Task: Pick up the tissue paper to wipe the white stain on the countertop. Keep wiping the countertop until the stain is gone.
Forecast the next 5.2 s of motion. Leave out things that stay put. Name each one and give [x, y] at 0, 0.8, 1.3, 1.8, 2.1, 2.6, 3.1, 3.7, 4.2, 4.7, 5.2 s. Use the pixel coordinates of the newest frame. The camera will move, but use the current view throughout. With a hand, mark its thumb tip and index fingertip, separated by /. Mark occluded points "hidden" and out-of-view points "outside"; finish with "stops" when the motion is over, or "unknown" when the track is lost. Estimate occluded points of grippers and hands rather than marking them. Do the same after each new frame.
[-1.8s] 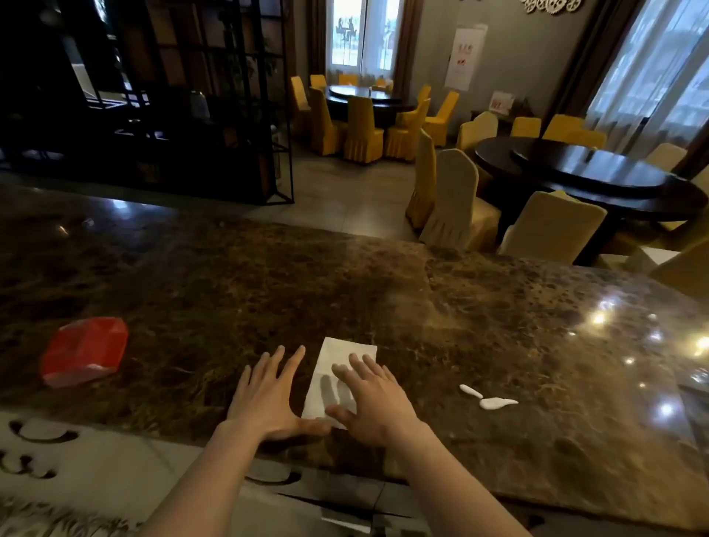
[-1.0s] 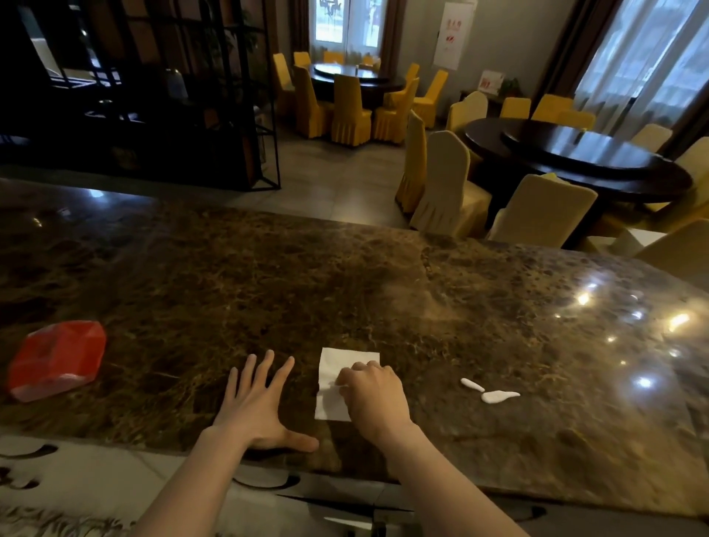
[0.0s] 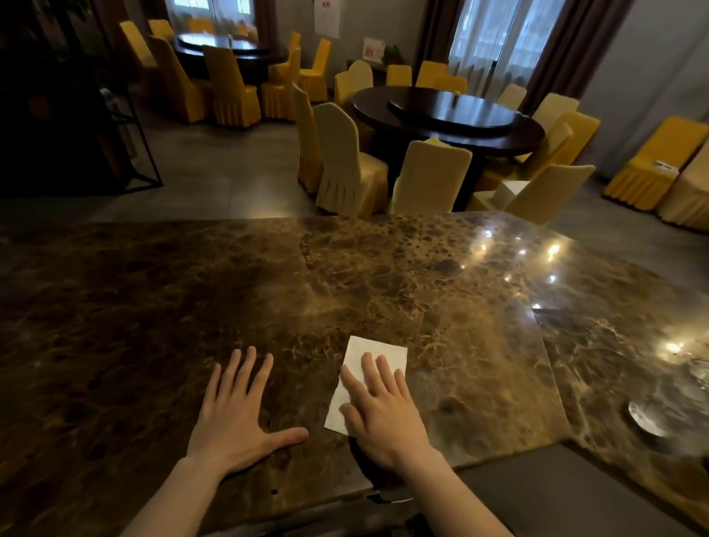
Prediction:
white tissue paper: [367, 383] [364, 380] [400, 351] [403, 349] [403, 351] [430, 359] [410, 357] [357, 364] [402, 352] [426, 350] [404, 351]
right hand: [344, 400]/[345, 361] [360, 386]/[349, 376] [407, 365]/[401, 365] [416, 370]/[409, 342] [417, 371]/[406, 364] [444, 381]/[435, 373] [421, 375]/[413, 372] [362, 379]/[360, 373] [405, 362]/[404, 360] [443, 360]/[428, 344] [411, 367]/[404, 365]

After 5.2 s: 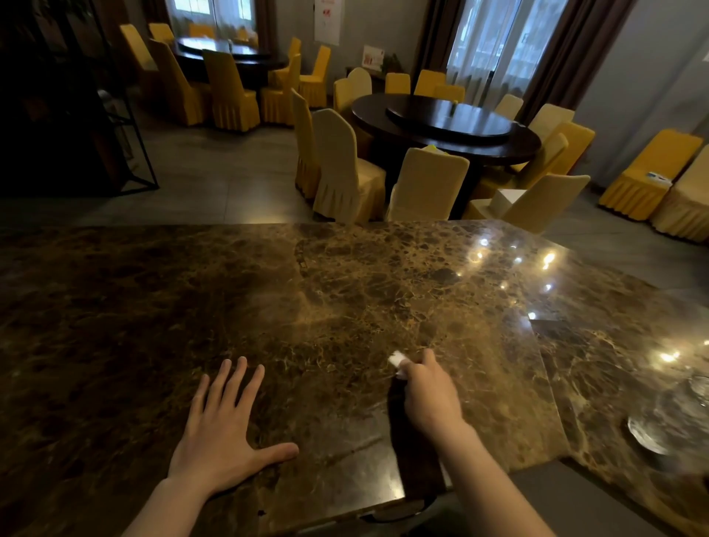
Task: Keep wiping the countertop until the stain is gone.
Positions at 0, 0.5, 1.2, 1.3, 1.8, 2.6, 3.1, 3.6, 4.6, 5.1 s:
white tissue paper: [399, 363] [387, 368] [336, 402] [370, 393] [326, 401] [375, 381] [395, 385] [390, 374] [357, 389] [341, 402]
right hand: [406, 380]/[399, 377] [382, 384]/[382, 376] [340, 423]/[338, 418] [376, 411]/[378, 414] [337, 415]/[337, 416] [377, 397]/[377, 394] [398, 403]/[398, 406] [394, 392]/[393, 389] [364, 405]/[361, 408] [348, 420]/[345, 418]

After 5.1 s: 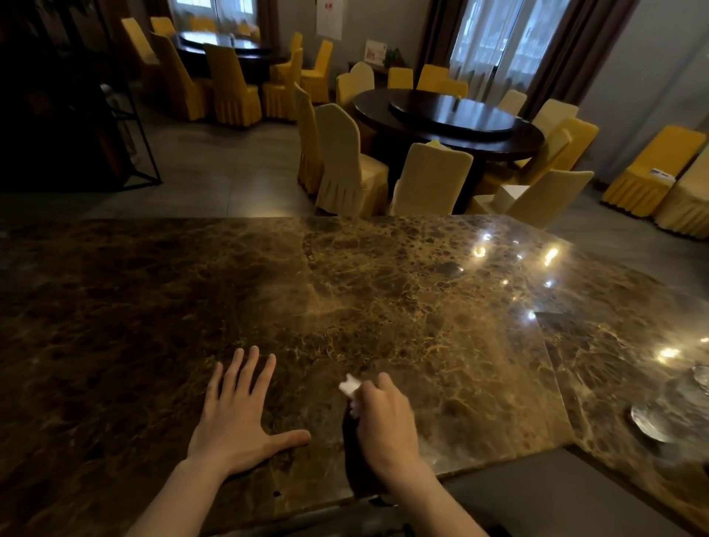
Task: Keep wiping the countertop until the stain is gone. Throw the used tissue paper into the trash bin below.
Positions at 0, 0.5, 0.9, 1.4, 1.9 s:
white tissue paper: [351, 390] [388, 376] [382, 455] outside hidden
left hand: [309, 430]/[268, 350] [309, 432]/[268, 350] [308, 439]/[272, 358] [289, 459]/[253, 377] [289, 457]/[251, 380]
right hand: [358, 407]/[355, 406] [393, 368]/[374, 361] [376, 447]/[375, 413] outside outside

